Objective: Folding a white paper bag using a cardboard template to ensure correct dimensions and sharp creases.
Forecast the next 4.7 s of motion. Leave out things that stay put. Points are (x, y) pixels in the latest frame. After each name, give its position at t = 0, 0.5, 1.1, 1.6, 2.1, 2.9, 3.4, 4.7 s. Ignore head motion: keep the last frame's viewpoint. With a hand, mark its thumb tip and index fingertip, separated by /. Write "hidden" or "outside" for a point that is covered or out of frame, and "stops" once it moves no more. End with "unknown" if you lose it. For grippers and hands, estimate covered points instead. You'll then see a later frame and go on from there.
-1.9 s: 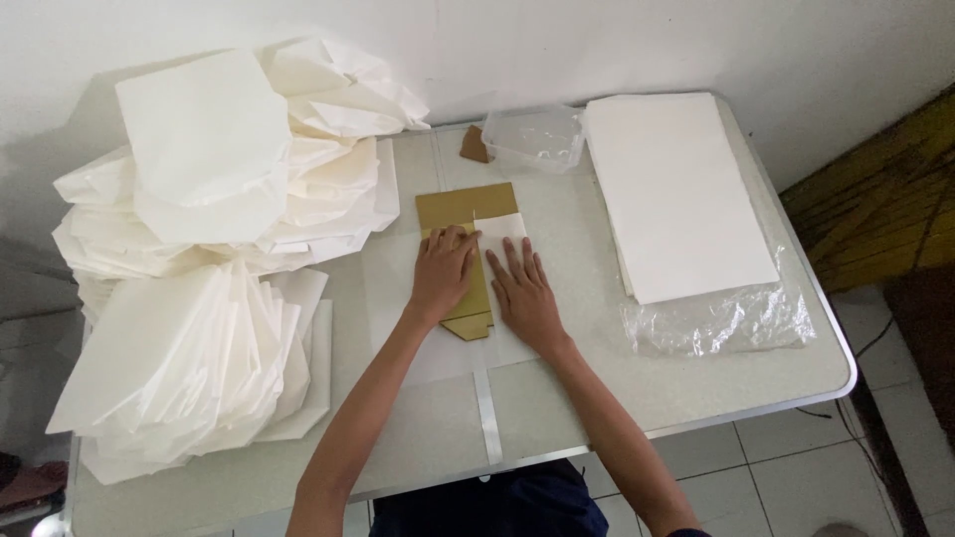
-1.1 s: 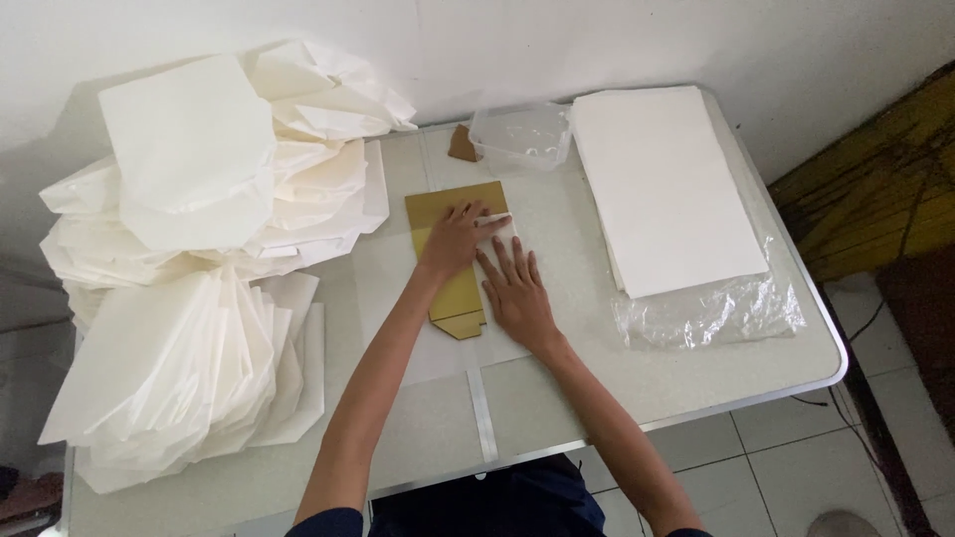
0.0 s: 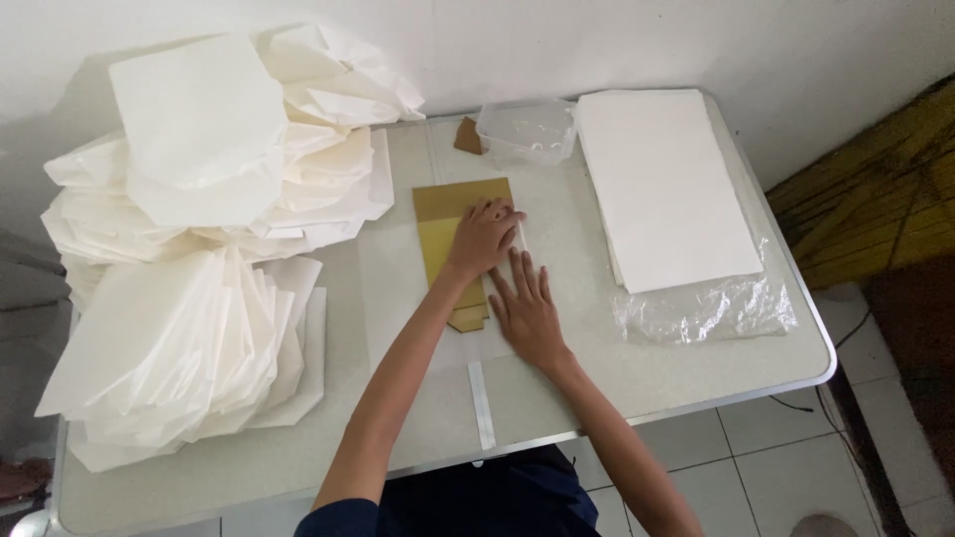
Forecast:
left hand: (513, 229)/(522, 219) (513, 234)/(520, 223) (503, 240)/(518, 211) (381, 285)/(344, 267) (407, 289)/(381, 270) (475, 289)/(454, 256) (474, 293)/(465, 251) (492, 320)/(474, 253)
right hand: (491, 295)/(487, 266) (500, 340)/(498, 300) (508, 273)/(502, 267) (506, 267)/(504, 267) (507, 266)/(497, 247) (508, 266)/(493, 249) (498, 272)/(486, 248) (478, 285)/(464, 262)

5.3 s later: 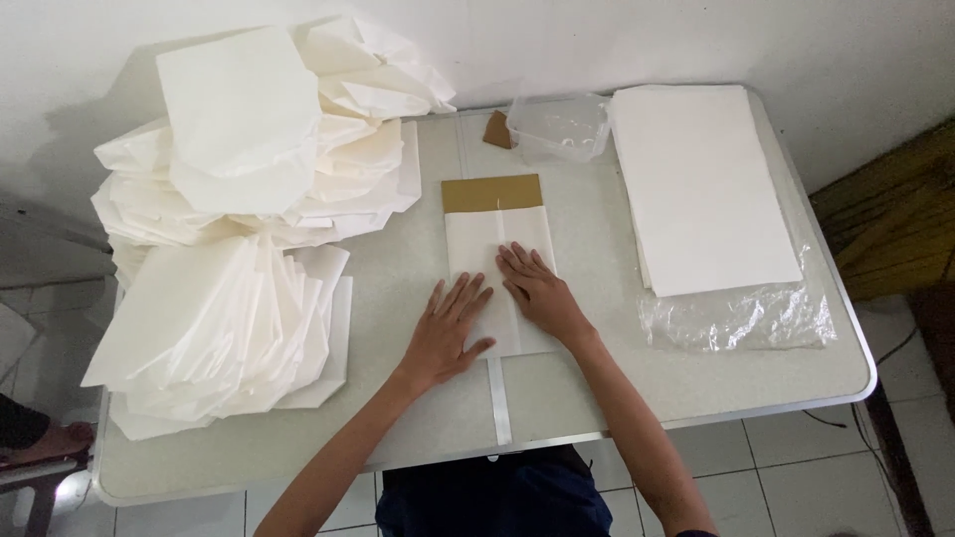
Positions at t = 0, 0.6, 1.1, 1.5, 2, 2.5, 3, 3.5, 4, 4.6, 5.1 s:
left hand: (497, 339)/(493, 289) (496, 311)/(495, 297) (496, 309)/(493, 302) (512, 337)/(495, 298) (505, 311)/(497, 296) (492, 292)/(490, 290) (497, 282)/(490, 279) (498, 278)/(489, 261) (498, 281)/(490, 248) (499, 284)/(500, 266) (500, 282)/(505, 247)
right hand: (505, 282)/(493, 258) (532, 327)/(523, 300) (535, 315)/(526, 308) (525, 304)/(520, 284) (547, 325)/(520, 274) (519, 300)/(514, 267) (531, 287)/(535, 275) (533, 278)/(535, 280) (531, 278)/(534, 274) (530, 286)/(511, 271) (523, 283)/(505, 253)

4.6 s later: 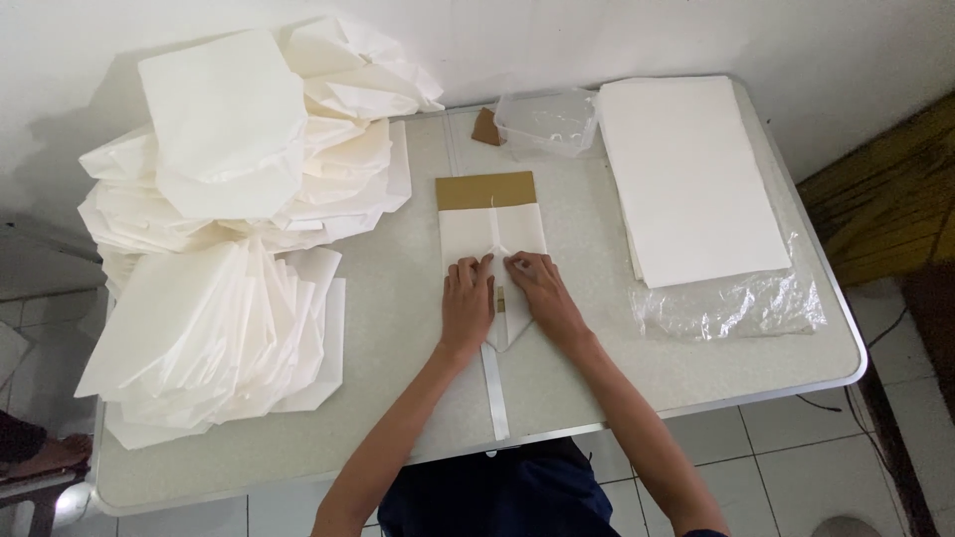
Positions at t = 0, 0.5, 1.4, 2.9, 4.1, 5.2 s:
left hand: (491, 277)/(491, 260) (491, 275)/(495, 240) (493, 270)/(509, 236) (501, 247)/(499, 238) (511, 268)/(509, 260) (476, 267)/(484, 270)
right hand: (521, 278)/(502, 264) (514, 275)/(496, 246) (536, 288)/(509, 266) (476, 303)/(481, 275) (478, 301)/(486, 282) (515, 270)/(513, 267)

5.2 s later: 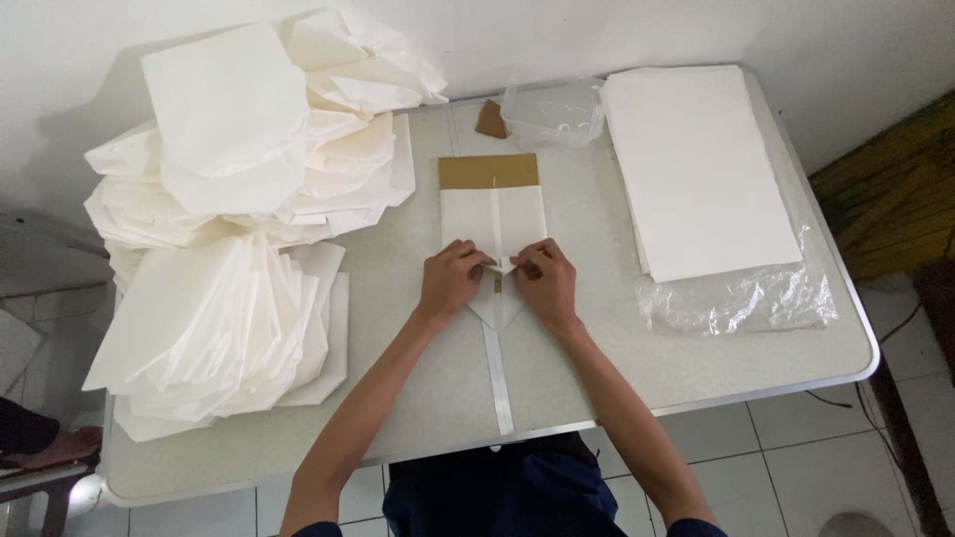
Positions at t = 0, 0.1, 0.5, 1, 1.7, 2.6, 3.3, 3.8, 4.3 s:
left hand: (481, 262)/(488, 265) (482, 263)/(489, 269) (485, 281)/(491, 276) (490, 277)/(484, 256) (495, 275)/(495, 274) (500, 307)/(495, 308) (489, 299)/(486, 297) (485, 311)/(474, 305) (496, 293)/(494, 266)
right hand: (520, 266)/(518, 262) (520, 266)/(518, 262) (515, 275)/(511, 267) (515, 268)/(512, 263) (507, 285)/(509, 278) (509, 331)/(506, 289) (509, 299)/(514, 295) stops

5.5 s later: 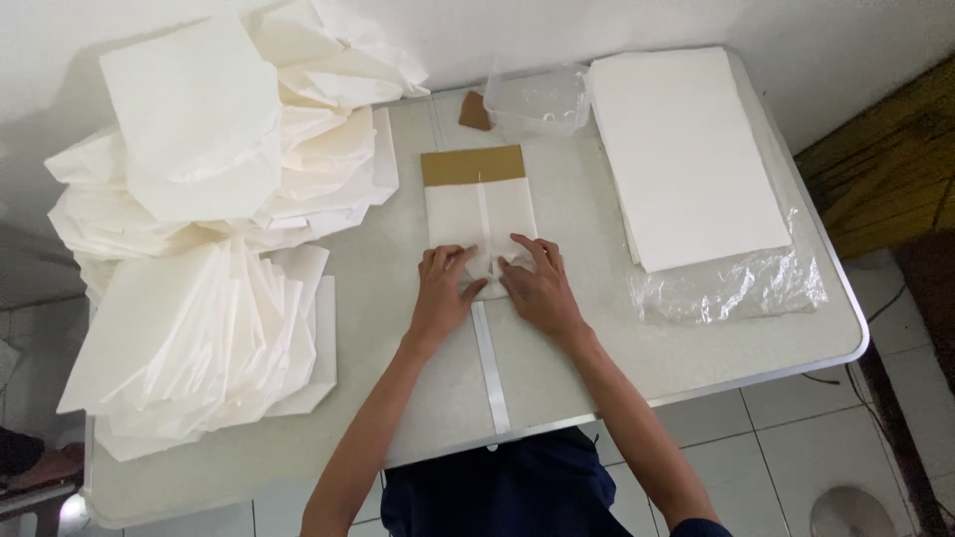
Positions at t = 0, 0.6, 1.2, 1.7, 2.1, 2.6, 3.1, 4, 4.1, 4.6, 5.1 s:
left hand: (484, 279)/(478, 250) (481, 289)/(493, 258) (492, 295)/(491, 269) (484, 246)/(488, 220) (493, 246)/(473, 207) (488, 240)/(458, 208) (484, 239)/(455, 206) (471, 237)/(450, 205) (471, 236)/(451, 205) (477, 234)/(475, 200) (477, 231)/(447, 202)
right hand: (505, 276)/(499, 261) (509, 278)/(504, 284) (505, 301)/(498, 280) (512, 282)/(491, 249) (516, 283)/(500, 245) (489, 292)/(497, 249) (489, 275)/(494, 251) (495, 232)/(494, 201) (492, 232)/(490, 201) (484, 238)/(484, 206) (497, 238)/(529, 225)

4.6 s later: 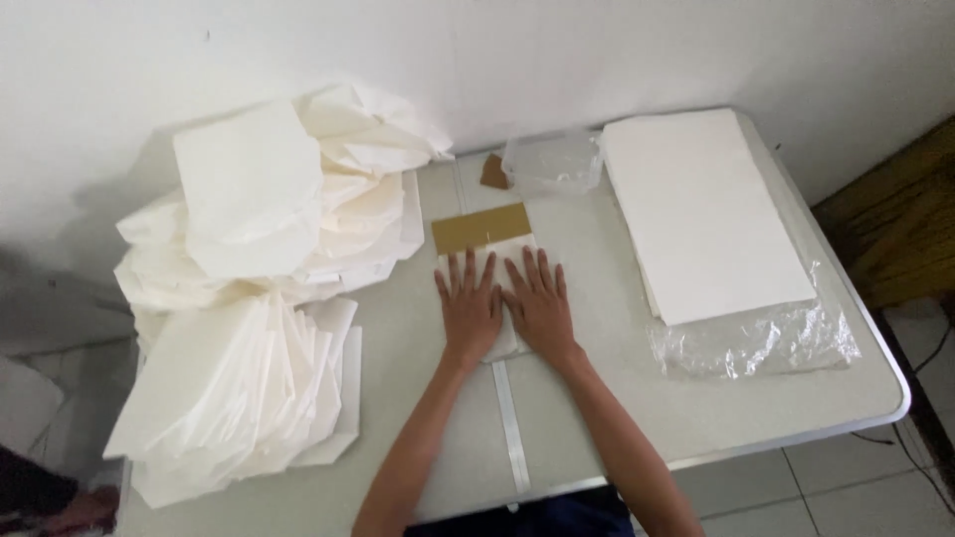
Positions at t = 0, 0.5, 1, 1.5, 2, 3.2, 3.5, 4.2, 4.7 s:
gold cardboard template: (491, 274) (492, 275) (502, 308) (474, 282) (471, 283) (503, 291) (499, 295) (529, 300) (528, 301)
white paper sheet bag: (495, 298) (506, 300) (522, 324) (508, 282) (510, 281) (582, 217) (545, 227) (237, 170) (253, 178)
left hand: (497, 289)/(495, 256) (497, 287)/(469, 259) (450, 279)/(436, 268) (412, 283)/(418, 301) (417, 287)/(420, 301) (490, 316)/(447, 259) (488, 327)/(490, 294) (486, 332)/(490, 297) (506, 337)/(493, 301)
right hand: (504, 293)/(504, 262) (517, 293)/(548, 279) (542, 304)/(547, 273) (559, 262)/(554, 248) (565, 262)/(569, 246) (602, 262)/(654, 243) (567, 279)/(581, 261) (285, 241)/(235, 211) (397, 231)/(388, 195)

